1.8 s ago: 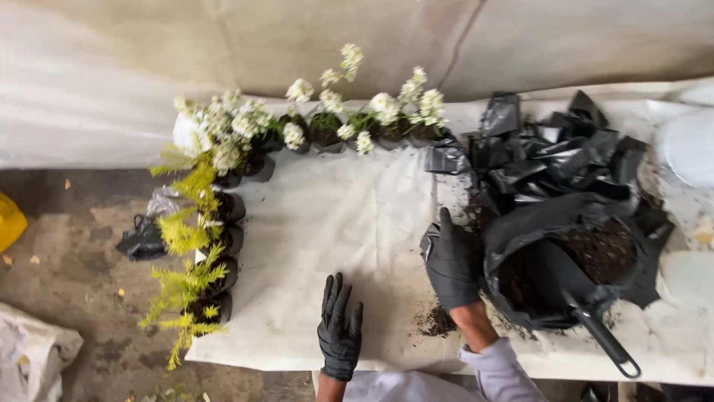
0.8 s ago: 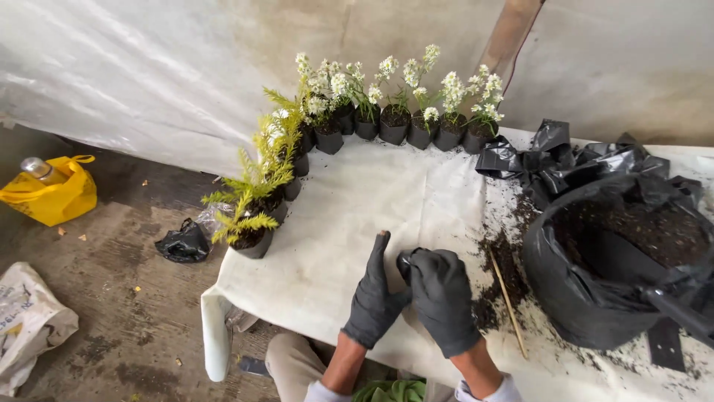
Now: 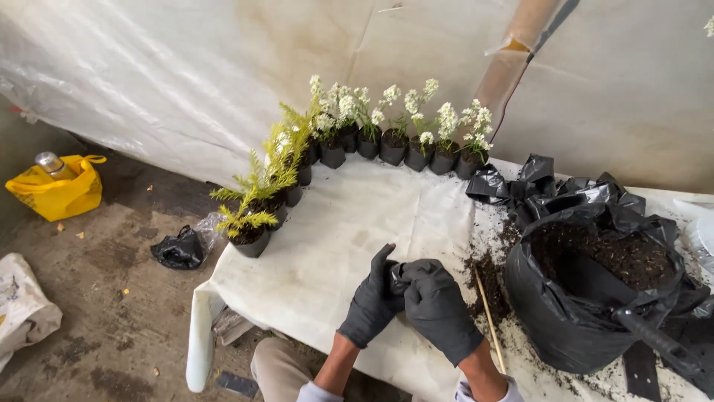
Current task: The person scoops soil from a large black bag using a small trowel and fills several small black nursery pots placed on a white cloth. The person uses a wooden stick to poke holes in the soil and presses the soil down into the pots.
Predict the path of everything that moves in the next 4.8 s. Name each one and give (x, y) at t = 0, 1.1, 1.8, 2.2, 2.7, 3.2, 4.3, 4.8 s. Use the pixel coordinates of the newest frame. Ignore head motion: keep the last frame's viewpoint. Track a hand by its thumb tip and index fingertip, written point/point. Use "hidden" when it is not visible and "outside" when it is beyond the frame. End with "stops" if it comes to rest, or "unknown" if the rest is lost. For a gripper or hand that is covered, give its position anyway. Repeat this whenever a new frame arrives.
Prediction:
small black plastic nursery pot: (398, 278) (418, 274) (412, 244) (412, 245) (418, 248) (412, 251) (412, 255) (410, 256)
left hand: (408, 293)/(392, 245) (436, 297)/(418, 243) (427, 267)/(413, 211) (424, 274)/(412, 221) (432, 275)/(415, 219) (424, 278)/(410, 221) (428, 277)/(418, 223) (433, 279)/(417, 234)
right hand: (412, 282)/(401, 274) (406, 275)/(402, 268) (405, 252)/(408, 252) (409, 252)/(413, 255) (415, 248)/(420, 254) (416, 256)/(418, 256) (413, 259)/(414, 262) (414, 260)/(416, 263)

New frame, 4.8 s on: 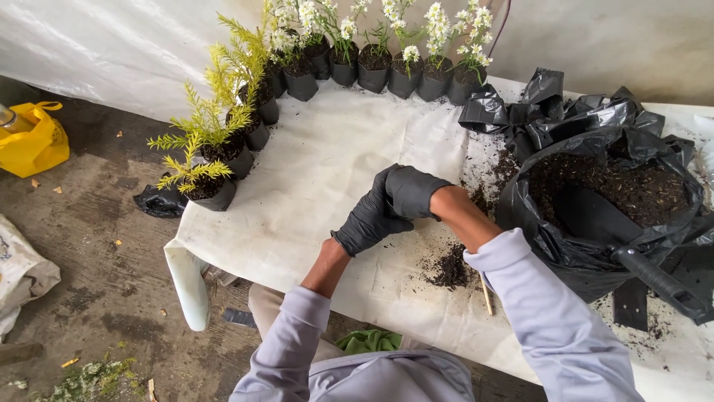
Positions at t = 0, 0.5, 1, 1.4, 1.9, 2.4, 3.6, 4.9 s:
small black plastic nursery pot: (392, 203) (390, 204) (397, 206) (396, 205) (404, 204) (406, 205) (416, 211) (413, 209)
black hand trowel: (620, 250) (620, 250) (620, 250) (620, 250) (620, 250) (626, 249) outside (687, 234)
left hand: (416, 229)/(398, 179) (414, 237)/(398, 175) (415, 237)/(398, 175) (416, 231)/(407, 166) (409, 234)/(405, 172) (411, 233)/(407, 175) (406, 229)/(398, 170) (414, 240)/(425, 179)
right hand: (397, 207)/(399, 209) (392, 214)/(396, 210) (399, 206)/(404, 204) (398, 213)/(391, 207) (626, 238)/(650, 213) (630, 269)/(680, 258) outside (689, 217)/(676, 214)

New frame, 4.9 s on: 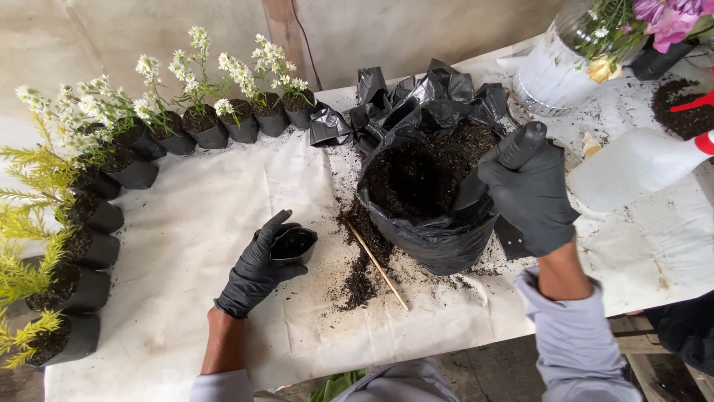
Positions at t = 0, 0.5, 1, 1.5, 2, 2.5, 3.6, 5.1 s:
small black plastic nursery pot: (292, 246) (297, 251) (299, 254) (302, 245) (303, 256) (311, 246) (301, 244) (284, 263)
black hand trowel: (495, 173) (516, 167) (513, 187) (476, 191) (462, 189) (468, 196) (343, 259) (253, 262)
left hand: (309, 274)/(291, 212) (316, 272)/(285, 220) (313, 278)/(304, 221) (323, 269)/(292, 227) (312, 284)/(286, 223) (310, 272)/(302, 228) (306, 263)/(284, 236) (314, 282)/(277, 235)
right hand: (489, 160)/(479, 162) (502, 157)/(509, 157) (504, 176)/(512, 171) (464, 182)/(474, 181) (472, 185)/(482, 182) (498, 192)/(506, 191) (377, 246)/(380, 248) (276, 246)/(274, 243)

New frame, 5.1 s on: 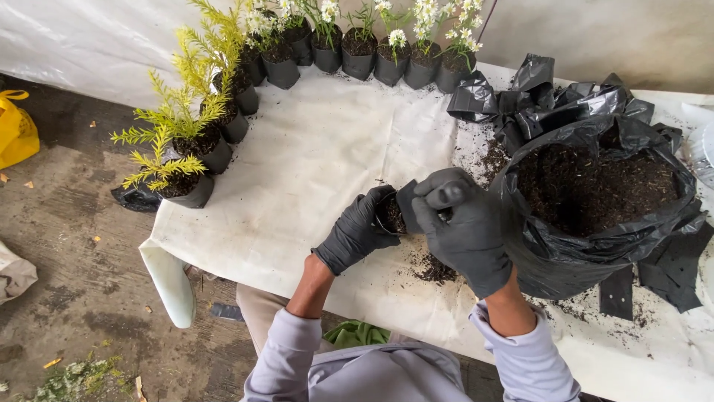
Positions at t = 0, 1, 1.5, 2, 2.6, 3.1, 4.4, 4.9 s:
black hand trowel: (430, 202) (426, 207) (426, 204) (422, 202) (425, 200) (432, 197) (428, 199) (411, 202)
right hand: (415, 196)/(418, 193) (416, 197)/(419, 203) (420, 192)/(422, 200) (414, 190)/(422, 206) (416, 194)/(422, 200) (425, 184)/(429, 183) (417, 194)/(425, 195) (408, 189)/(413, 193)

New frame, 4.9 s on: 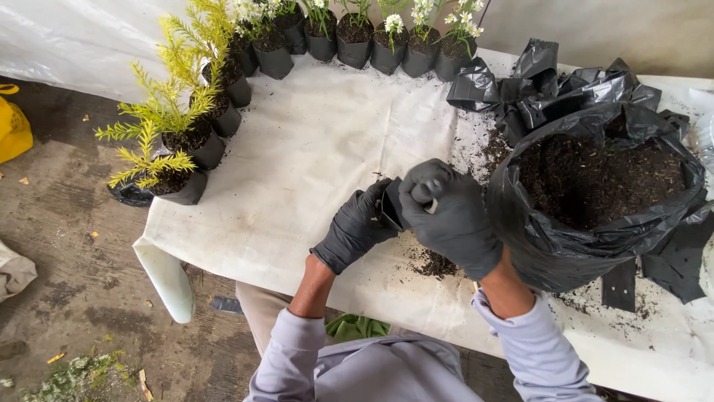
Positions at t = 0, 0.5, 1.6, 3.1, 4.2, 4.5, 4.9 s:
small black plastic nursery pot: (390, 210) (394, 209) (399, 210) (397, 213) (400, 213) (403, 213) (409, 213)
black hand trowel: (411, 198) (419, 191) (421, 202) (438, 203) (434, 199) (442, 198) (500, 241)
left hand: (398, 233)/(389, 181) (399, 230)/(391, 178) (414, 238)/(406, 178) (405, 237)/(400, 181) (409, 235)/(399, 185) (408, 234)/(402, 184) (415, 236)/(401, 182)
right hand: (407, 184)/(412, 188) (407, 176)/(423, 188) (407, 198)/(407, 195) (428, 189)/(429, 196) (430, 183)/(431, 194) (433, 178)/(434, 187) (480, 227)/(489, 232)

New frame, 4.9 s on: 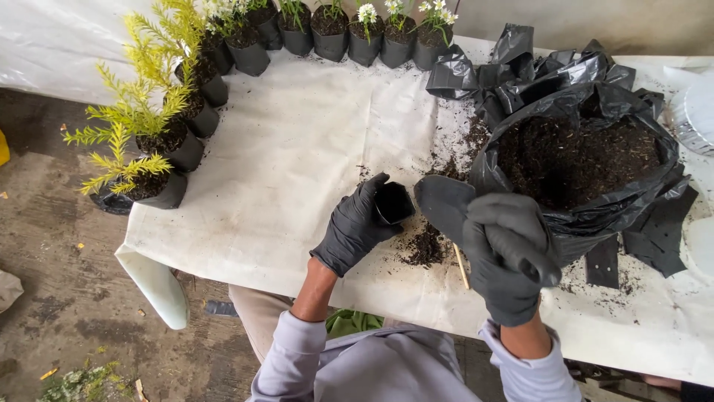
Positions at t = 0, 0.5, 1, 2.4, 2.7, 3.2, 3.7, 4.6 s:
black hand trowel: (480, 227) (466, 216) (415, 198) (412, 193) (420, 192) (415, 179) (481, 220) (447, 214)
left hand: (400, 227)/(383, 174) (406, 229)/(386, 164) (403, 229)/(387, 169) (399, 228)/(384, 172) (400, 232)/(390, 172) (405, 234)/(388, 175) (408, 236)/(387, 177) (385, 189)/(379, 186)
right hand: (460, 214)/(468, 218) (455, 198)/(466, 193) (401, 187)/(414, 200) (402, 175)/(406, 182) (414, 169)/(422, 185) (409, 159)/(414, 174) (465, 204)/(473, 200) (403, 223)/(400, 214)

